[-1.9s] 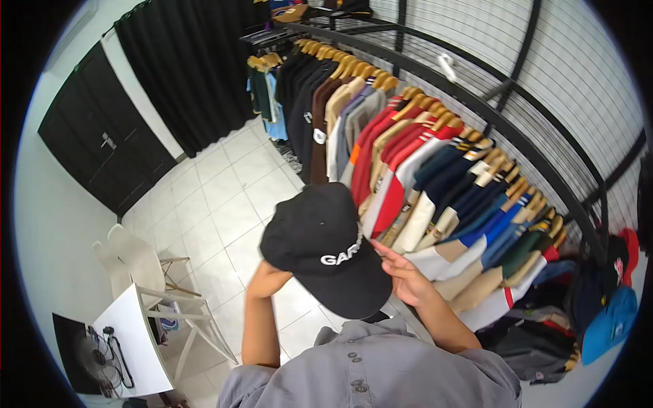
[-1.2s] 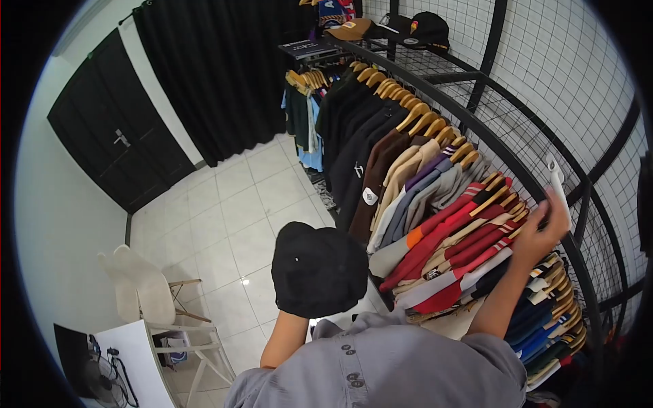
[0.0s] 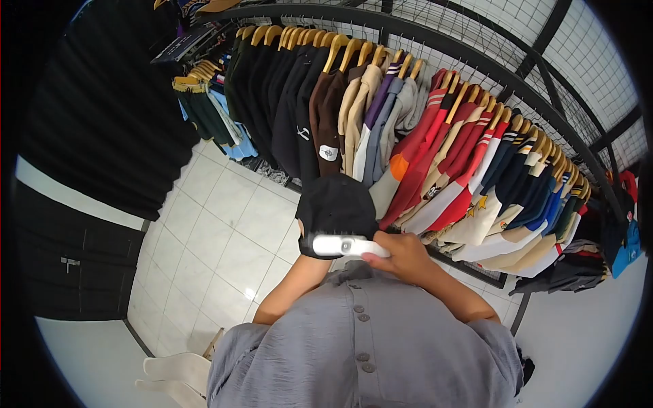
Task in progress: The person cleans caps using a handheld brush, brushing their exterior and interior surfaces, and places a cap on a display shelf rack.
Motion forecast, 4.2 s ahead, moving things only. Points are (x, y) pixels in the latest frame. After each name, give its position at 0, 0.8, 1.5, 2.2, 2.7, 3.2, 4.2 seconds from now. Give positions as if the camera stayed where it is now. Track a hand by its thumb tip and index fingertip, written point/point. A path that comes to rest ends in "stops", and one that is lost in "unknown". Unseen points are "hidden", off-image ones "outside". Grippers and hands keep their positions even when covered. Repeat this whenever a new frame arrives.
black Garmin cap: (337, 211) (338, 214) (331, 215) (322, 221) (336, 221) (331, 225) (332, 213)
white handheld brush: (350, 246) (349, 242) (350, 272) (372, 226) (353, 255) (360, 222) (341, 269)
left hand: (352, 208)/(352, 195) (358, 221)/(354, 196) (324, 209)/(334, 186) (319, 217)/(337, 198) (346, 223)/(350, 207) (358, 226)/(356, 205) (340, 211)/(341, 196)
right hand: (366, 253)/(385, 244) (365, 259)/(383, 250) (366, 277)/(384, 267) (374, 256)/(388, 251) (369, 271)/(384, 263) (372, 248)/(388, 237) (361, 285)/(377, 267)

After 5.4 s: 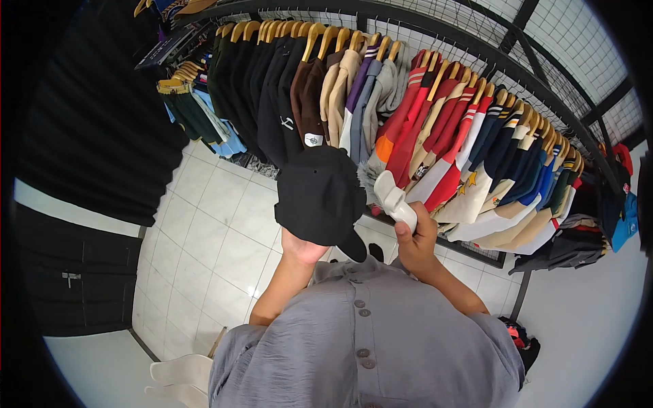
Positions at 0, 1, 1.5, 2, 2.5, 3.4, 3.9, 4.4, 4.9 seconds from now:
black Garmin cap: (320, 198) (338, 207) (309, 193) (299, 189) (298, 190) (311, 198) (313, 204) (321, 207) (323, 210)
white handheld brush: (395, 201) (390, 249) (371, 214) (372, 213) (375, 216) (333, 211) (341, 215) (337, 248) (369, 222)
left hand: (321, 207)/(327, 178) (342, 208)/(338, 175) (291, 203)/(300, 170) (254, 195)/(280, 163) (261, 193)/(288, 167) (279, 188)/(312, 173) (276, 182)/(306, 166) (277, 179)/(306, 162) (274, 184)/(302, 163)
right hand: (383, 226)/(391, 219) (383, 197)/(375, 211) (361, 205)/(357, 218) (364, 213)/(372, 223) (368, 220)/(376, 230) (351, 234)/(363, 223) (358, 238)/(378, 225) (354, 263)/(374, 247) (375, 248)/(394, 239)

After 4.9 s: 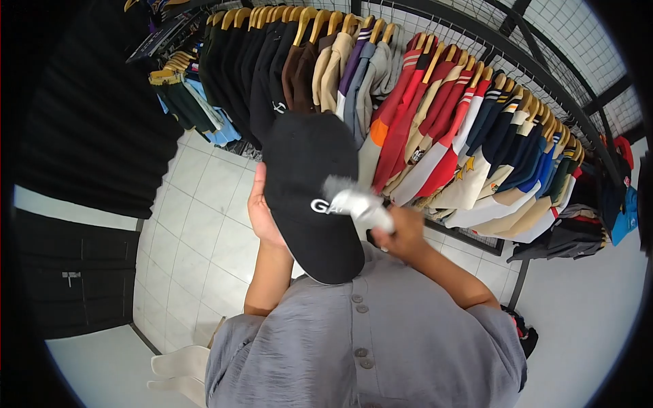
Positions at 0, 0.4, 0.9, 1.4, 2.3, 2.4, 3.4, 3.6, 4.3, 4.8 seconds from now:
black Garmin cap: (311, 194) (299, 185) (316, 181) (311, 170) (296, 161) (300, 168) (306, 217) (300, 207) (290, 162) (299, 162)
white handheld brush: (360, 206) (335, 239) (376, 186) (377, 180) (419, 130) (410, 171) (371, 171) (417, 116) (402, 149) (364, 186)
left hand: (260, 168)/(288, 145) (254, 160)/(268, 140) (260, 158)/(286, 143) (308, 234)/(336, 182) (243, 257)/(260, 191) (240, 246)/(257, 188) (202, 239)/(228, 194) (197, 241)/(221, 193) (215, 212)/(241, 168) (288, 226)/(298, 180)
right hand: (367, 234)/(387, 224) (356, 254)/(371, 234) (367, 193)/(357, 203) (361, 194)/(369, 210) (418, 151)/(420, 156) (420, 186)/(419, 175) (414, 160)/(422, 164) (438, 140)/(433, 156) (412, 171)/(407, 182) (367, 214)/(384, 212)

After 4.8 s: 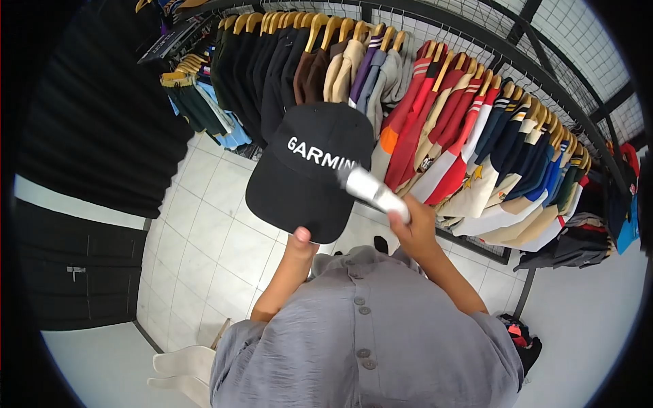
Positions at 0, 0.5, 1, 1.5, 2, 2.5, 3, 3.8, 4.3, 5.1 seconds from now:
black Garmin cap: (311, 168) (319, 164) (315, 168) (297, 167) (264, 171) (299, 180) (296, 212) (311, 244) (311, 239) (323, 187)
white handheld brush: (374, 194) (342, 200) (301, 190) (323, 172) (345, 164) (389, 144) (389, 169) (358, 195) (374, 209) (387, 188)
left hand: (299, 231)/(309, 186) (345, 254)/(341, 206) (324, 238)/(315, 188) (274, 224)/(282, 178) (227, 219)/(245, 176) (226, 220)/(255, 180) (194, 232)/(218, 199) (204, 264)/(232, 213) (211, 269)/(236, 215) (248, 242)/(277, 197)
right hand: (376, 221)/(393, 220) (364, 219)/(378, 209) (327, 201)/(346, 196) (342, 201)/(355, 205) (358, 181)/(369, 188) (395, 164)/(391, 171) (410, 164)/(400, 183) (392, 181)/(389, 189) (386, 214)/(395, 216) (411, 201)/(412, 189)

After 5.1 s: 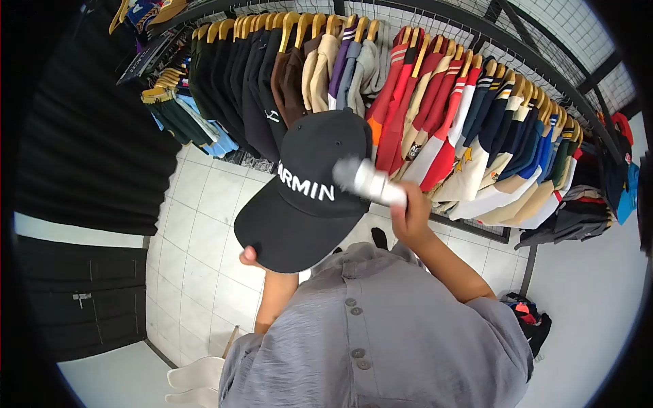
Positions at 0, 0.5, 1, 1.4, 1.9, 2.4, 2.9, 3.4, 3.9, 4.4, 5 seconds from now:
black Garmin cap: (306, 189) (304, 191) (316, 186) (342, 189) (374, 227) (332, 207) (326, 226) (328, 236) (323, 208) (313, 189) (335, 188)
white handheld brush: (370, 183) (405, 137) (351, 221) (358, 229) (363, 203) (369, 168) (355, 203) (359, 214) (364, 190) (356, 180) (380, 218)
left hand: (237, 252)/(260, 204) (234, 251)/(256, 205) (250, 210)/(287, 191) (269, 205)/(312, 197) (276, 199)/(287, 180) (306, 205)/(306, 198) (302, 217)/(303, 210) (303, 228)/(301, 217) (291, 206)/(289, 192) (279, 204)/(272, 190) (317, 233)/(333, 210)
right hand: (396, 194)/(397, 181) (407, 167)/(411, 168) (364, 226)/(367, 185) (373, 205)/(372, 190) (394, 204)/(384, 191) (389, 193)/(387, 176) (367, 215)/(366, 204) (377, 222)/(371, 214) (376, 204)/(374, 189) (369, 196)/(372, 180) (356, 186)/(351, 200)

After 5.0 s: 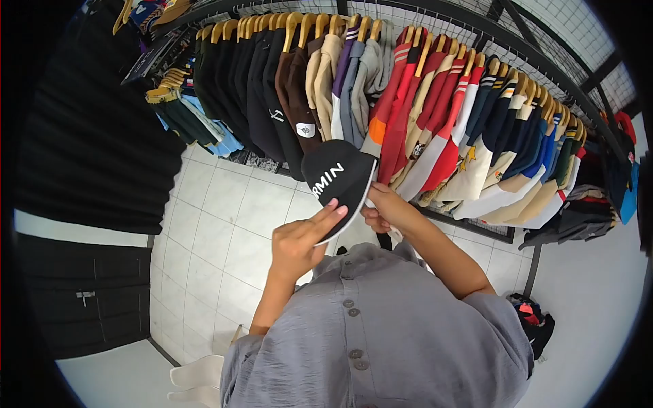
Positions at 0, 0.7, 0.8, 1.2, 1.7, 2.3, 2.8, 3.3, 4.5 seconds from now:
black Garmin cap: (339, 186) (335, 168) (335, 171) (331, 160) (336, 165) (326, 160) (340, 170) (334, 175) (352, 193)
white handheld brush: (384, 216) (343, 180) (348, 177) (324, 192) (322, 208) (332, 224) (354, 201) (377, 171) (377, 181)
left hand: (321, 230)/(336, 208) (303, 205)/(296, 191) (306, 200)/(303, 190) (292, 199)/(300, 185) (286, 197)/(306, 199) (272, 199)/(292, 203) (264, 238)/(281, 197) (270, 247)/(281, 205) (291, 199)/(304, 194)
right hand: (359, 184)/(354, 198) (366, 199)/(372, 201) (367, 199)/(373, 201) (349, 215)/(357, 209) (344, 235)/(353, 223) (359, 239)/(369, 225) (383, 227)/(388, 209) (391, 204)/(403, 191) (388, 212)/(401, 210)

